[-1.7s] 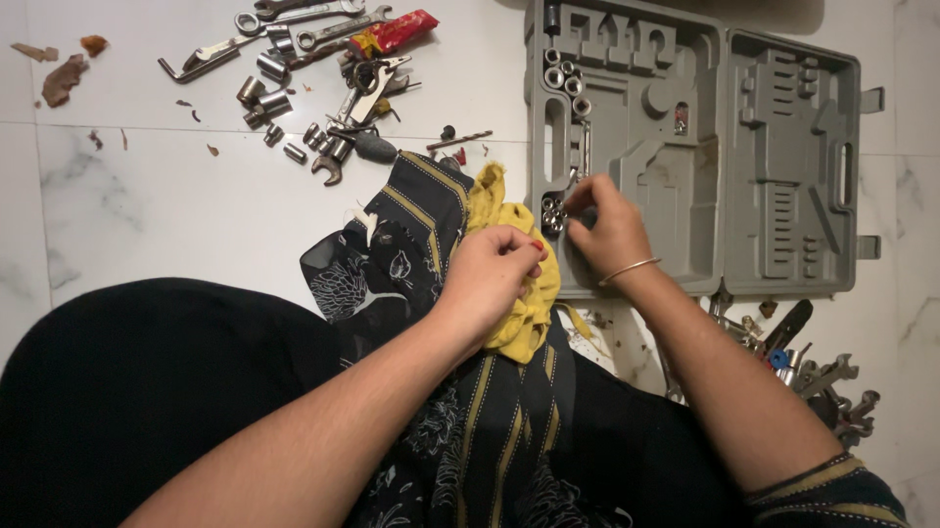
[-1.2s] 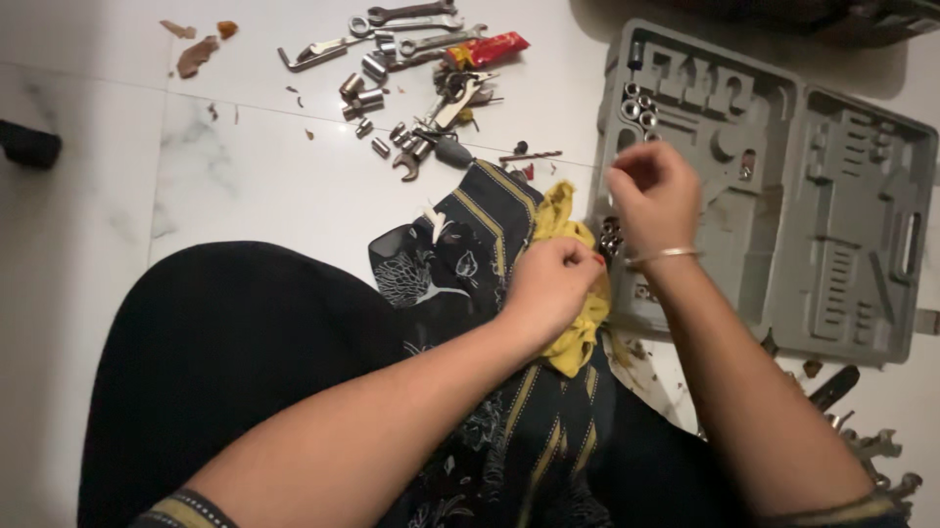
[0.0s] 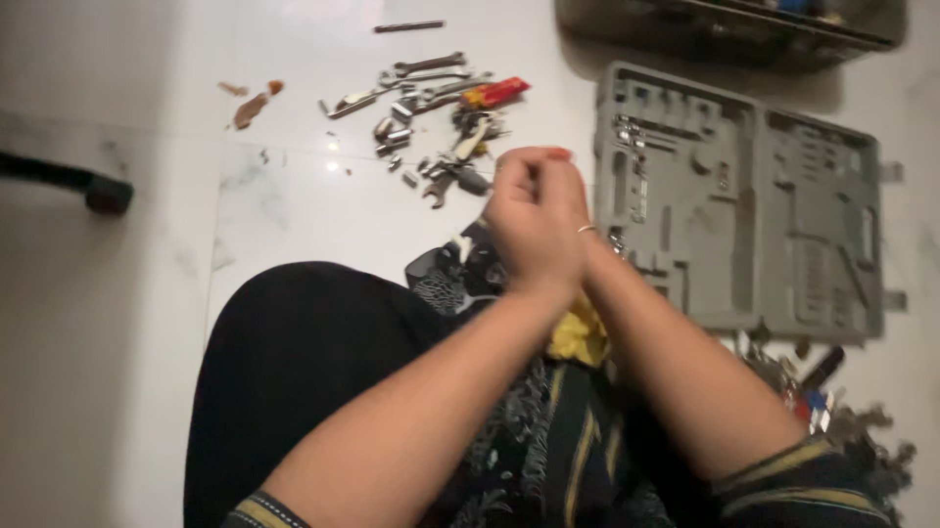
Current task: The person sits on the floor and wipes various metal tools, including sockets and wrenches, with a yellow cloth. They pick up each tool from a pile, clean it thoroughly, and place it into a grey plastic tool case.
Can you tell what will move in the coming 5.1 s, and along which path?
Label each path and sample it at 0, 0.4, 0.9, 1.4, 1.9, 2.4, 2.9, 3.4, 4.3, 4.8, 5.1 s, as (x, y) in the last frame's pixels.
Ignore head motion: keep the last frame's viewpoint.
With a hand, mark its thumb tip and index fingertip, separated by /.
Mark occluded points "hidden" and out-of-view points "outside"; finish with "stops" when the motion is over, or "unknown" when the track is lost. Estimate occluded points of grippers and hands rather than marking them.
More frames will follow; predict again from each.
yellow cloth: (579, 331) (611, 340) (671, 351) (699, 328) (679, 304) (674, 316) (684, 324) (655, 322) (649, 315) stops
small chrome socket: hidden (698, 304) (726, 334) (712, 323) (697, 311) (682, 299) (679, 303) (675, 307) (680, 317) (715, 288) (718, 284)
left hand: (555, 166)/(561, 164) (591, 277)/(552, 269) (649, 314)/(627, 313) (667, 297)/(673, 280) (653, 310)/(639, 288) (647, 304)/(639, 286) (658, 292)/(651, 278) (650, 305)/(642, 284) (655, 315)/(647, 296) (655, 278)/(653, 278) (658, 276)/(659, 283)
right hand: (505, 177)/(507, 156) (710, 304)/(692, 283) (738, 337)/(722, 319) (689, 305)/(692, 295) (678, 314)/(691, 284) (675, 320)/(691, 288) (685, 310)/(690, 289) (668, 320)/(675, 296) (673, 330)/(678, 306) (732, 292)/(708, 281) (733, 290)/(711, 276)

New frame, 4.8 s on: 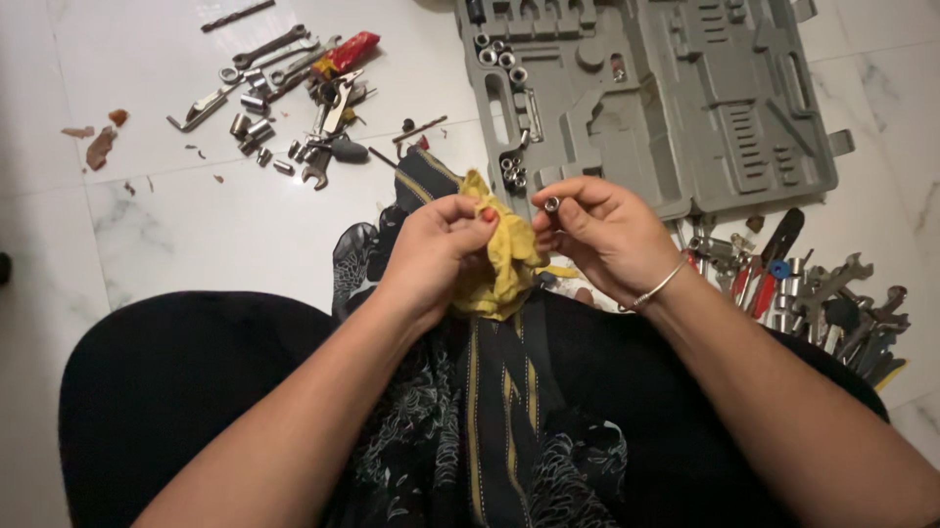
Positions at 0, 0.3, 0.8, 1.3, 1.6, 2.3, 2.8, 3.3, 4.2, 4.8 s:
small chrome socket: (551, 205) (557, 200) (550, 203) (532, 211) (500, 205) (488, 219) (476, 214) (473, 211) (467, 211) (482, 208)
thin dark metal rod tool: hidden hidden hidden hidden hidden hidden hidden hidden (613, 167) (558, 191)
left hand: (493, 215)/(494, 215) (494, 211)/(503, 218) (482, 227)/(494, 204) (520, 228)/(519, 198) (505, 222)/(499, 213) (472, 215)/(487, 214) (461, 202)/(482, 222) (456, 197)/(477, 220) (450, 195)/(473, 221) (464, 197)/(486, 206)
right hand: (567, 205)/(543, 200) (572, 202)/(549, 194) (565, 206)/(546, 194) (549, 210)/(546, 200) (569, 205)/(569, 195) (757, 242)/(764, 249) (672, 253)/(685, 248) (630, 191)/(641, 188) (620, 178)/(622, 186) (590, 193)/(577, 179)

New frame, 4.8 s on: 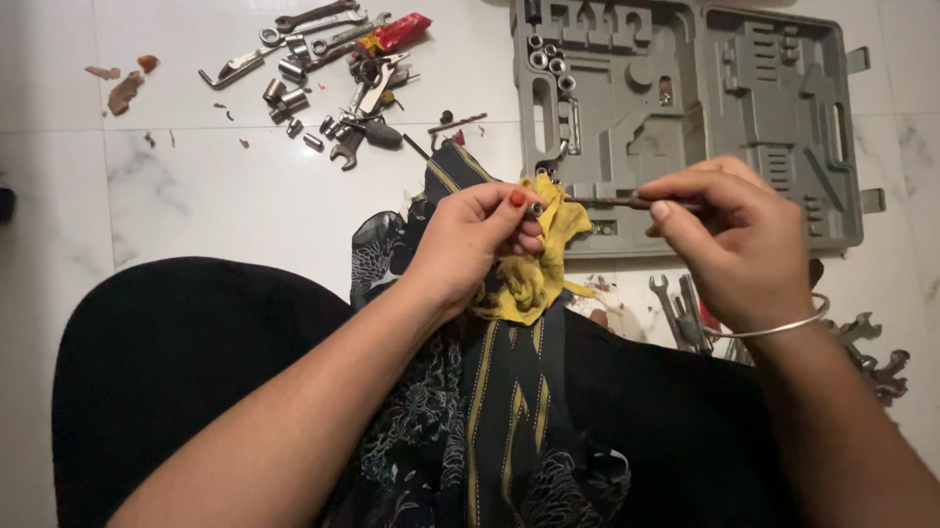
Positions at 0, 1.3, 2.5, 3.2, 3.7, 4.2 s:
small chrome socket: (535, 208) (525, 207) (540, 221) (545, 216) (514, 188) (519, 202)
thin dark metal rod tool: (624, 202) (604, 219) (577, 233) (587, 227) (614, 198) (680, 177)
left hand: (518, 195)/(538, 207) (512, 192)/(533, 202) (532, 205)/(548, 208) (534, 208)/(546, 199) (500, 176)/(522, 180) (510, 182)/(537, 193)
right hand: (658, 209)/(646, 193) (622, 228)/(625, 209) (589, 249)/(595, 224) (602, 236)/(603, 216) (645, 211)/(641, 203) (695, 183)/(694, 184)

